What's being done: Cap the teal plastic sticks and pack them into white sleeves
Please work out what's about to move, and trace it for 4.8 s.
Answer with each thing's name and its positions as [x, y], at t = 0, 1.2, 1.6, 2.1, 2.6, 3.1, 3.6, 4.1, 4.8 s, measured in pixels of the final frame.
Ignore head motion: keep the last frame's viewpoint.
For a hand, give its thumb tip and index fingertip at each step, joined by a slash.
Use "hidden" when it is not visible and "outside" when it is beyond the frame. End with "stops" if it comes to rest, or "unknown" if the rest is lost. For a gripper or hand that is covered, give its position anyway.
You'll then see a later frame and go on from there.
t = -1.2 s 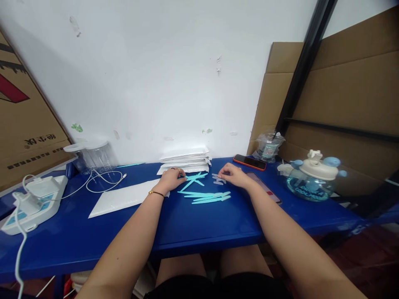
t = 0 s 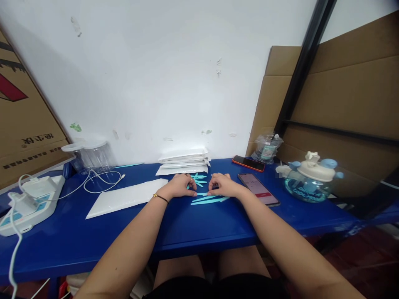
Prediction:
teal plastic stick: hidden hidden hidden hidden [195, 168] [201, 174] [203, 175] [203, 177] [204, 203]
small clear plastic cap: hidden hidden hidden hidden [217, 173] [218, 170] [216, 170] [214, 172] [221, 206]
left hand: [196, 192]/[194, 188] [190, 187]/[187, 185] [206, 203]/[203, 197] [192, 180]/[190, 181] [196, 174]/[196, 177] [200, 178]/[201, 184] [200, 179]/[202, 187] [201, 180]/[202, 189] [198, 189]/[196, 187]
right hand: [210, 192]/[213, 190] [220, 182]/[223, 182] [227, 202]/[226, 198] [222, 177]/[223, 175] [220, 171]/[220, 172] [222, 169]/[221, 169] [222, 172]/[221, 168] [219, 174]/[217, 170] [219, 188]/[218, 187]

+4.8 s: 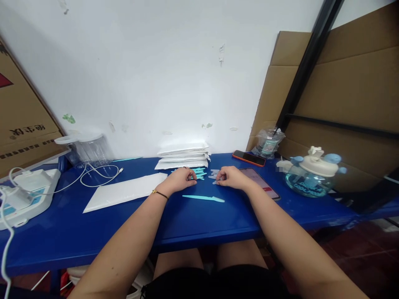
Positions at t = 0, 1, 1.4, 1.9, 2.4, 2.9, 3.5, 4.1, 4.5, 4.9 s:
left hand: [197, 183]/[196, 181] [194, 181]/[193, 184] [194, 181]/[193, 184] [195, 180]/[194, 178] [186, 173]/[186, 176] [189, 176]/[188, 179] [188, 176]/[188, 181] [192, 181]/[191, 183] [190, 175]/[190, 173] [190, 168]/[190, 170]
right hand: [218, 183]/[218, 181] [212, 181]/[212, 183] [212, 181]/[212, 184] [217, 176]/[216, 179] [213, 177]/[213, 179] [213, 177]/[213, 179] [213, 177]/[213, 180] [212, 179]/[211, 181] [220, 177]/[221, 177] [217, 172]/[217, 174]

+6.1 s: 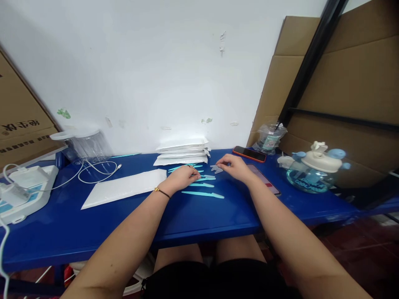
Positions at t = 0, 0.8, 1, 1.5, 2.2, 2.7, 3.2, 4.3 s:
left hand: [202, 177]/[199, 181] [189, 172]/[189, 173] [191, 173]/[189, 174] [188, 172]/[188, 170] [189, 170]/[189, 172] [193, 171]/[192, 173] [190, 170]/[188, 166] [191, 169]/[191, 173]

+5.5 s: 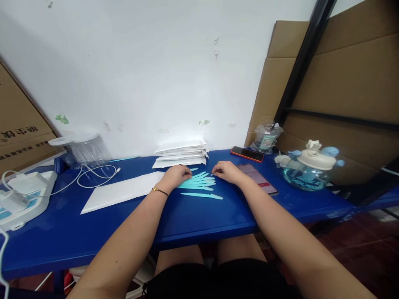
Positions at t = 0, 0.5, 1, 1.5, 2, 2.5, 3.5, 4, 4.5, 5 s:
bunch of teal plastic sticks: [198, 181] [198, 181] [198, 181] [198, 181] [198, 181] [198, 181] [205, 190] [206, 186] [200, 189] [249, 182]
left hand: [191, 176]/[192, 177] [192, 174]/[193, 175] [193, 177]/[194, 174] [192, 178]/[191, 177] [191, 176]/[192, 177] [191, 176]/[193, 177] [201, 196]/[202, 189] [208, 190]/[206, 184] [214, 187]/[208, 190] [187, 220]/[187, 181]
right hand: [217, 173]/[213, 174] [214, 170]/[209, 171] [223, 164]/[218, 163] [222, 171]/[218, 172] [218, 174]/[214, 174] [208, 176]/[204, 176] [207, 195]/[206, 189] [216, 191]/[209, 181] [187, 177]/[185, 163] [233, 170]/[227, 173]

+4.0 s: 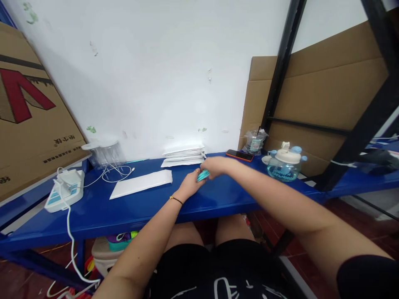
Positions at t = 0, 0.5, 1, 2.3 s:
white padded sleeve: [142, 183] [142, 183] [142, 183] [191, 171]
bunch of teal plastic sticks: [203, 175] [199, 176] [227, 166] [195, 138]
left hand: [205, 180]/[204, 176] [208, 176]/[204, 179] [190, 198]/[189, 173] [190, 167]/[201, 157]
right hand: [210, 179]/[205, 173] [190, 165]/[188, 158] [218, 160]/[216, 163] [184, 133]/[185, 137]

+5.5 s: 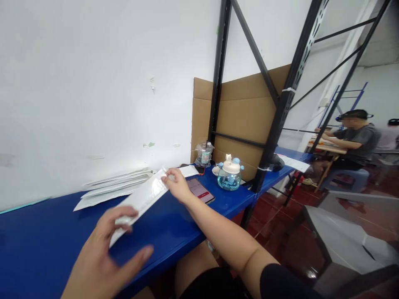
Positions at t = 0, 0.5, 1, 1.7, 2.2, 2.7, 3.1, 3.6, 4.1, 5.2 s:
white padded sleeve: [141, 202] [152, 197] [140, 176] [129, 170] [79, 202] [86, 193] [101, 185] [113, 197] [108, 208] [80, 220]
bunch of teal plastic sticks: hidden hidden hidden [168, 197] [158, 215] [156, 229] [149, 219] [152, 222] stops
left hand: [137, 240]/[127, 208] [147, 212]/[152, 188] [163, 180]/[167, 181] [150, 187]/[158, 176] [89, 226]/[111, 200] [99, 202]/[113, 189] [105, 196]/[121, 181] [116, 209]/[130, 185] [109, 219]/[118, 196] [67, 244]/[87, 211]
right hand: [164, 176]/[166, 175] [170, 185]/[169, 184] [176, 182]/[168, 184] [167, 184]/[165, 191] [165, 191]/[169, 199] [163, 233]/[158, 200] [152, 223]/[152, 203] [156, 205]/[153, 198] [153, 207]/[154, 207] [156, 208]/[159, 204]

